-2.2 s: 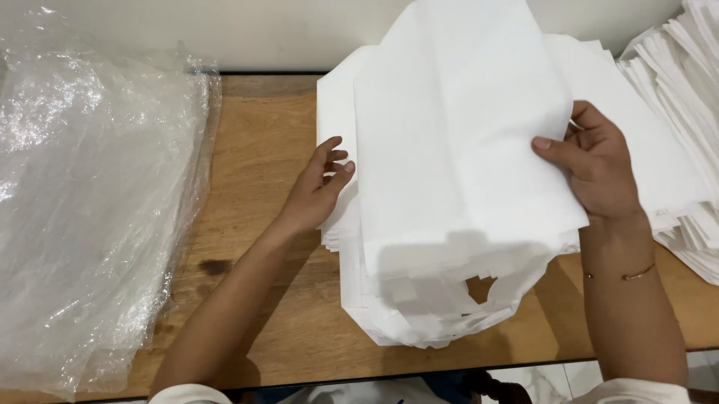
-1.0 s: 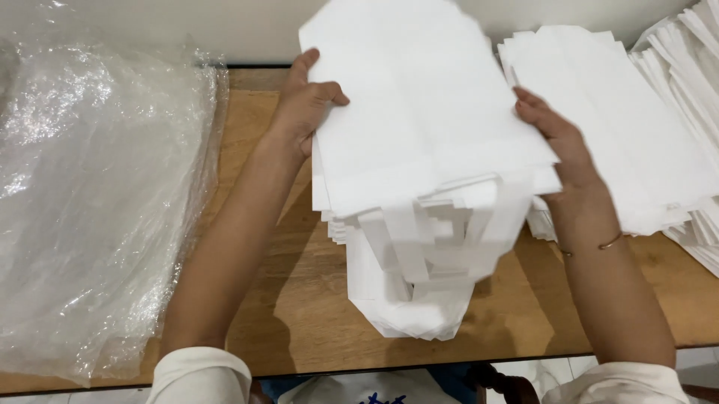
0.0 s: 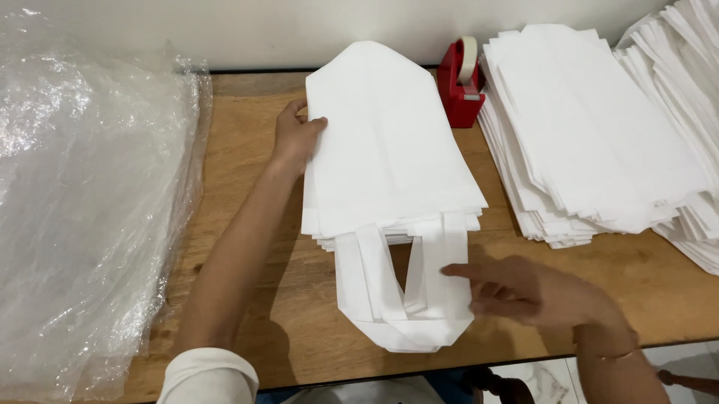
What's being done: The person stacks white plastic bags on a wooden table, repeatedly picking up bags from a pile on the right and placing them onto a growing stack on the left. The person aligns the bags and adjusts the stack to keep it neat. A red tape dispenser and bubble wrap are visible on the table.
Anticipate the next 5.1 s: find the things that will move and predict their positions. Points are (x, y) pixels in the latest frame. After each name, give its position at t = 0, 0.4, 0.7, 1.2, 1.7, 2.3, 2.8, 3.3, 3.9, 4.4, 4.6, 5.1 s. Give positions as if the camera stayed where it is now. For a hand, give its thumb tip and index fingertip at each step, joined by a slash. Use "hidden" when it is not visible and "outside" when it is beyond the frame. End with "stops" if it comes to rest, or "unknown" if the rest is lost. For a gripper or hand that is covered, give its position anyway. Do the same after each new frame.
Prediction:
bunch of white bags: (388, 163) (385, 159) (386, 162) (386, 163) (386, 155) (386, 131) (388, 141) (386, 120) (385, 108) (384, 152) stops
left hand: (324, 121)/(307, 102) (328, 128)/(305, 105) (324, 129)/(303, 109) (329, 144)/(298, 120) (322, 185)/(307, 158) (348, 235)/(327, 173) (335, 233)/(342, 222) (330, 165)/(340, 165) (333, 144)/(318, 130) (322, 232)/(332, 209) (319, 231)/(310, 182) (305, 107)/(294, 106)
right hand: (480, 304)/(450, 270) (446, 176)/(454, 153) (455, 208)/(464, 175) (460, 214)/(465, 174) (460, 207)/(466, 177) (487, 172)/(479, 159) (474, 234)/(467, 189) (464, 201)/(493, 140) (463, 156)/(461, 134) (470, 236)/(441, 209) (473, 213)/(468, 174) (478, 106)/(456, 104)

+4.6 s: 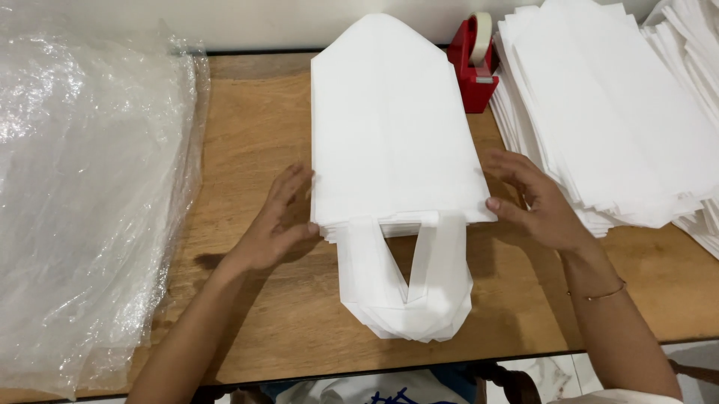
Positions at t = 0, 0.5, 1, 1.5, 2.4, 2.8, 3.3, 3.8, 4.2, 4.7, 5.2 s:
bunch of white bags: (604, 107) (604, 107) (604, 107) (604, 107) (604, 107) (604, 107) (604, 107) (615, 109) (615, 115) (616, 113) (567, 30)
left hand: (322, 224)/(312, 171) (306, 90)/(295, 88) (300, 121)/(300, 111) (308, 133)/(313, 116) (481, 145)/(486, 74) (584, 158)/(577, 111) (590, 132)/(558, 100) (589, 141)/(554, 114) (577, 135)/(545, 110) (603, 108)/(611, 48) outside
right hand: (485, 205)/(481, 163) (494, 87)/(469, 85) (488, 95)/(459, 86) (490, 139)/(459, 128) (632, 175)/(657, 144) (605, 183)/(633, 163) (591, 189)/(611, 174) (584, 186)/(606, 181) (568, 208)/(580, 184) (605, 198)/(614, 188) outside/(695, 89)

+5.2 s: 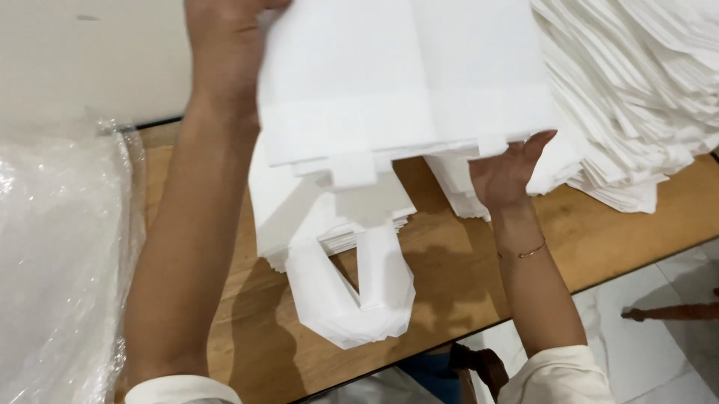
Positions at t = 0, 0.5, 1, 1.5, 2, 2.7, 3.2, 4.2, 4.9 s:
bunch of white bags: (404, 62) (306, 149) (316, 166) (319, 161) (316, 162) (316, 163) (310, 162) (320, 176) (323, 173)
left hand: (297, 12)/(248, 12) (249, 158)/(234, 127) (266, 173)/(247, 149) (270, 174)/(250, 153) (226, 151)/(227, 145) (239, 163)/(236, 145) (243, 111)/(216, 87) (274, 88)/(263, 69) (281, 97)/(275, 83)
right hand: (558, 132)/(505, 87) (388, 252)/(411, 180) (407, 281)/(398, 261) (414, 246)/(399, 239) (386, 136)/(383, 129) (389, 143)/(373, 131) (371, 110)/(367, 92) (295, 71)/(297, 58) (299, 88)/(297, 71)

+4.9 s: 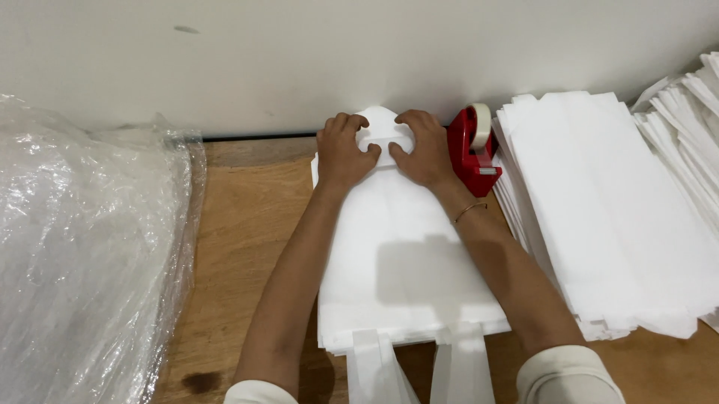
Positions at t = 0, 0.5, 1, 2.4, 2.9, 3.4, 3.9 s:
left hand: (371, 147)/(366, 129) (371, 152)/(356, 105) (367, 147)/(371, 135) (368, 149)/(361, 110) (366, 139)/(367, 149) (372, 150)/(363, 115) (370, 149)/(354, 105)
right hand: (394, 142)/(396, 121) (396, 142)/(404, 115) (407, 124)/(408, 140) (407, 142)/(398, 124) (411, 126)/(399, 135) (411, 123)/(399, 135) (404, 123)/(399, 120)

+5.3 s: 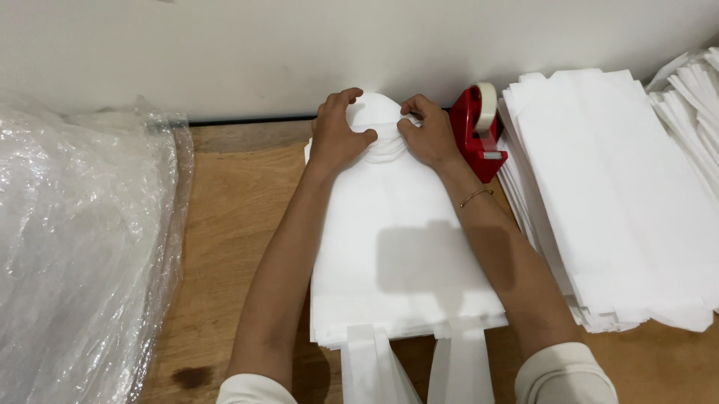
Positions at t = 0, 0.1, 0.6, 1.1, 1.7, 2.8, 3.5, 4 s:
left hand: (369, 138)/(359, 95) (369, 138)/(360, 93) (368, 131)/(366, 126) (370, 137)/(368, 104) (369, 135)/(362, 97) (375, 136)/(361, 90) (372, 131)/(370, 113) (373, 132)/(362, 90)
right hand: (405, 122)/(401, 115) (405, 121)/(403, 113) (407, 106)/(404, 110) (404, 120)/(400, 104) (407, 118)/(404, 106) (398, 122)/(396, 117) (405, 107)/(401, 120) (401, 119)/(398, 111)

